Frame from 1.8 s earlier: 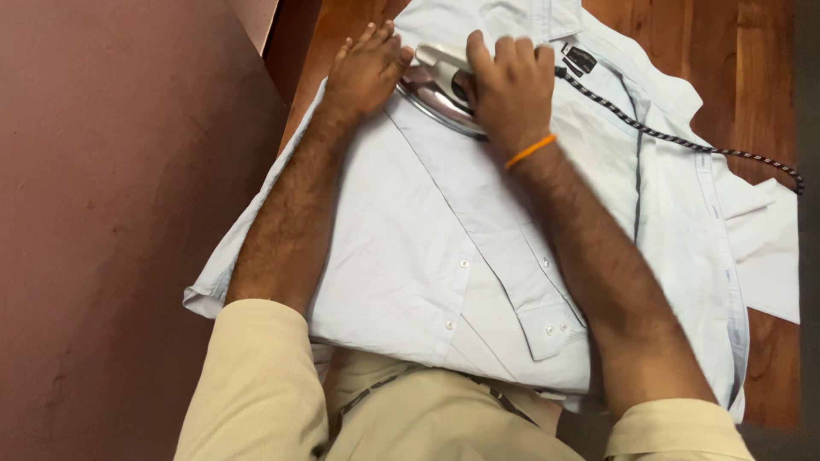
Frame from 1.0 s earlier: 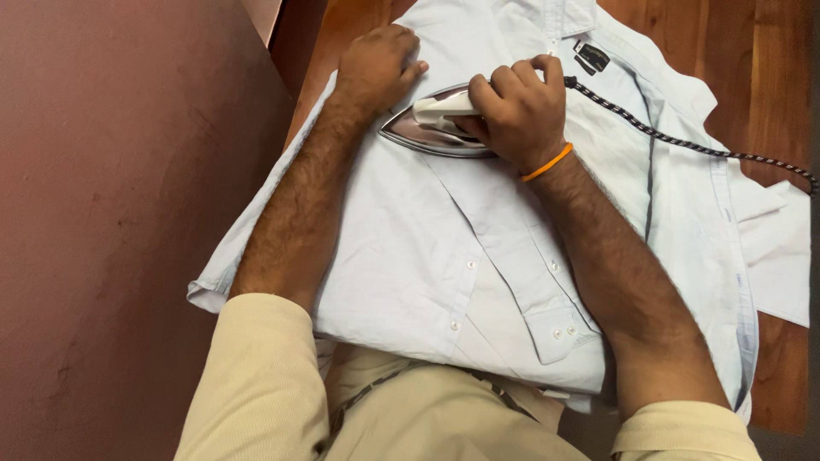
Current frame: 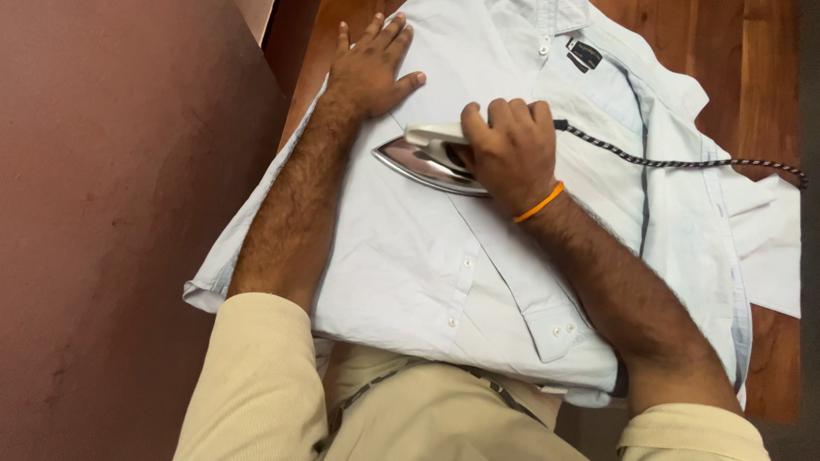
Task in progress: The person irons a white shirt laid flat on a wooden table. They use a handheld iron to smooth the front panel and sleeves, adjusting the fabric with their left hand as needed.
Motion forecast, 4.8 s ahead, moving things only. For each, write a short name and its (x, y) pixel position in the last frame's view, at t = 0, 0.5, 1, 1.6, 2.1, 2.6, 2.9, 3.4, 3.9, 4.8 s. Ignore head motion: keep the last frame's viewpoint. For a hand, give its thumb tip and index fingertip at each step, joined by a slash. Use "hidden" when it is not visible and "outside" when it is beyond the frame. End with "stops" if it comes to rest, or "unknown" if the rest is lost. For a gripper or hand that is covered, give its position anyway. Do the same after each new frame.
chrome clothes iron with white handle: (443, 159) (470, 173) (475, 188) (471, 188) (473, 179) stops
left hand: (422, 77)/(404, 26) (421, 75)/(404, 27) (418, 77)/(416, 38) (432, 92)/(426, 44) (429, 91)/(417, 69) (418, 104)/(412, 73) stops
right hand: (455, 135)/(477, 122) (471, 157)/(509, 153) (482, 177)/(512, 163) (483, 175)/(505, 154) (489, 162)/(506, 131) (486, 168)/(508, 132) stops

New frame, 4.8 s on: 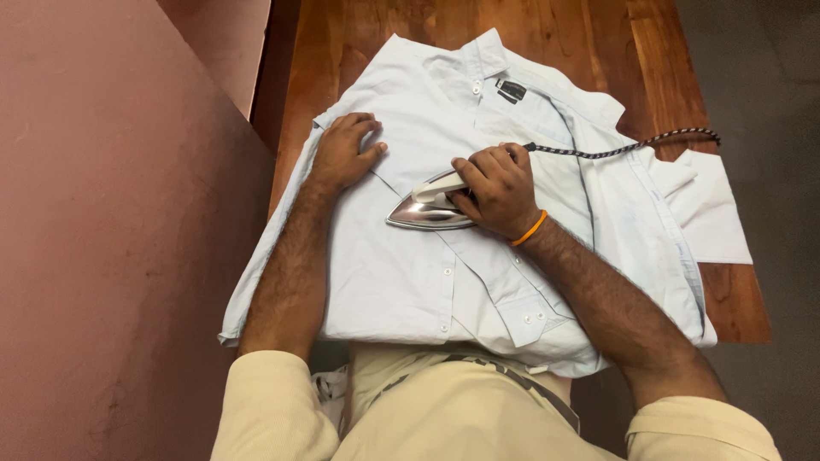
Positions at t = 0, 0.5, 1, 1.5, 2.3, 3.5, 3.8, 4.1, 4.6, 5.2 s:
chrome clothes iron with white handle: (439, 201) (440, 200) (439, 201) (439, 201) (440, 201) (439, 202) (430, 203) (410, 157) (400, 113) (401, 111)
left hand: (384, 150)/(377, 128) (379, 142)/(372, 123) (381, 145)/(373, 125) (382, 146)/(374, 124) (382, 145)/(375, 124) (382, 144)/(374, 124) (381, 140)/(375, 122) (371, 119)/(371, 116) (361, 113)/(358, 102) (380, 125)/(356, 96)
right hand: (449, 195)/(456, 163) (450, 193)/(457, 162) (450, 194)/(457, 162) (451, 194)/(456, 162) (451, 193)/(456, 161) (451, 192)/(456, 161) (440, 188)/(444, 161) (411, 143)/(419, 120) (397, 104)/(408, 77) (391, 131)/(410, 76)

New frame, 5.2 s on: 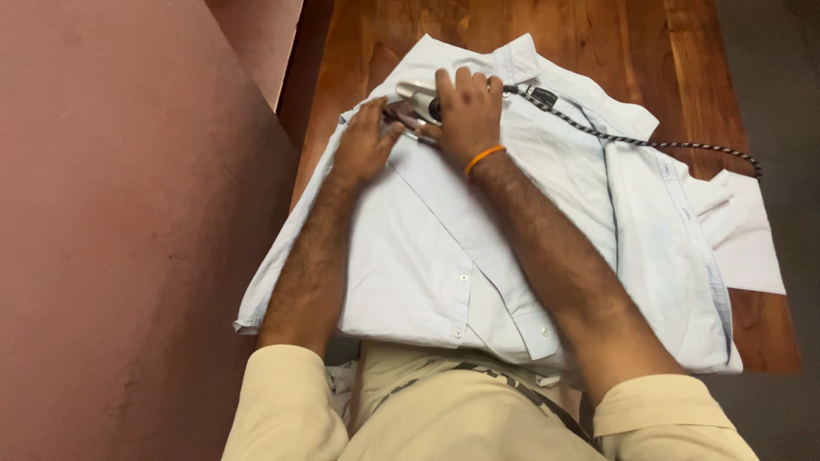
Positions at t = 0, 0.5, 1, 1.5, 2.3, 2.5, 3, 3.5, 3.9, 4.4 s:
chrome clothes iron with white handle: (428, 113) (431, 96) (431, 115) (434, 97) (432, 102) (428, 124) (428, 121) (424, 147) (431, 117) (429, 147)
left hand: (405, 125)/(383, 96) (414, 156)/(378, 99) (416, 159)/(374, 97) (415, 162)/(373, 98) (374, 139)/(371, 93) (371, 138)/(374, 95) (374, 127)/(367, 103) (371, 127)/(364, 100) (373, 126)/(366, 101) (370, 121)/(378, 104)
right hand: (416, 132)/(440, 77) (433, 132)/(442, 50) (436, 146)/(438, 76) (433, 124)/(445, 56) (425, 126)/(450, 75) (425, 130)/(451, 97) (418, 125)/(452, 98) (417, 148)/(451, 126) (419, 116)/(454, 89) (418, 152)/(452, 123)

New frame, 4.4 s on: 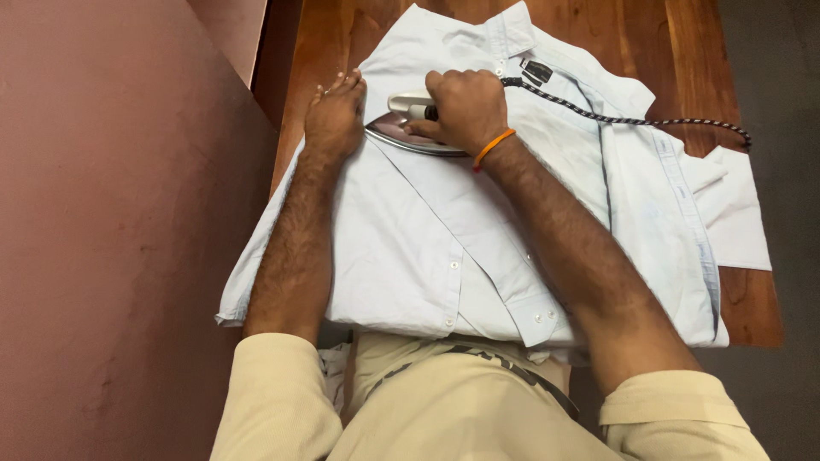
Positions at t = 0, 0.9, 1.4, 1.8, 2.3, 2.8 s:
chrome clothes iron with white handle: (418, 127) (409, 124) (405, 135) (397, 170) (399, 182) (400, 180)
left hand: (355, 99)/(362, 80) (352, 98)/(366, 82) (360, 100)/(364, 79) (370, 108)/(362, 81) stops
right hand: (407, 133)/(442, 101) (396, 120)/(432, 101) (391, 131)/(428, 112) (387, 173)/(419, 146) (388, 186)/(422, 158) (388, 183)/(421, 156)

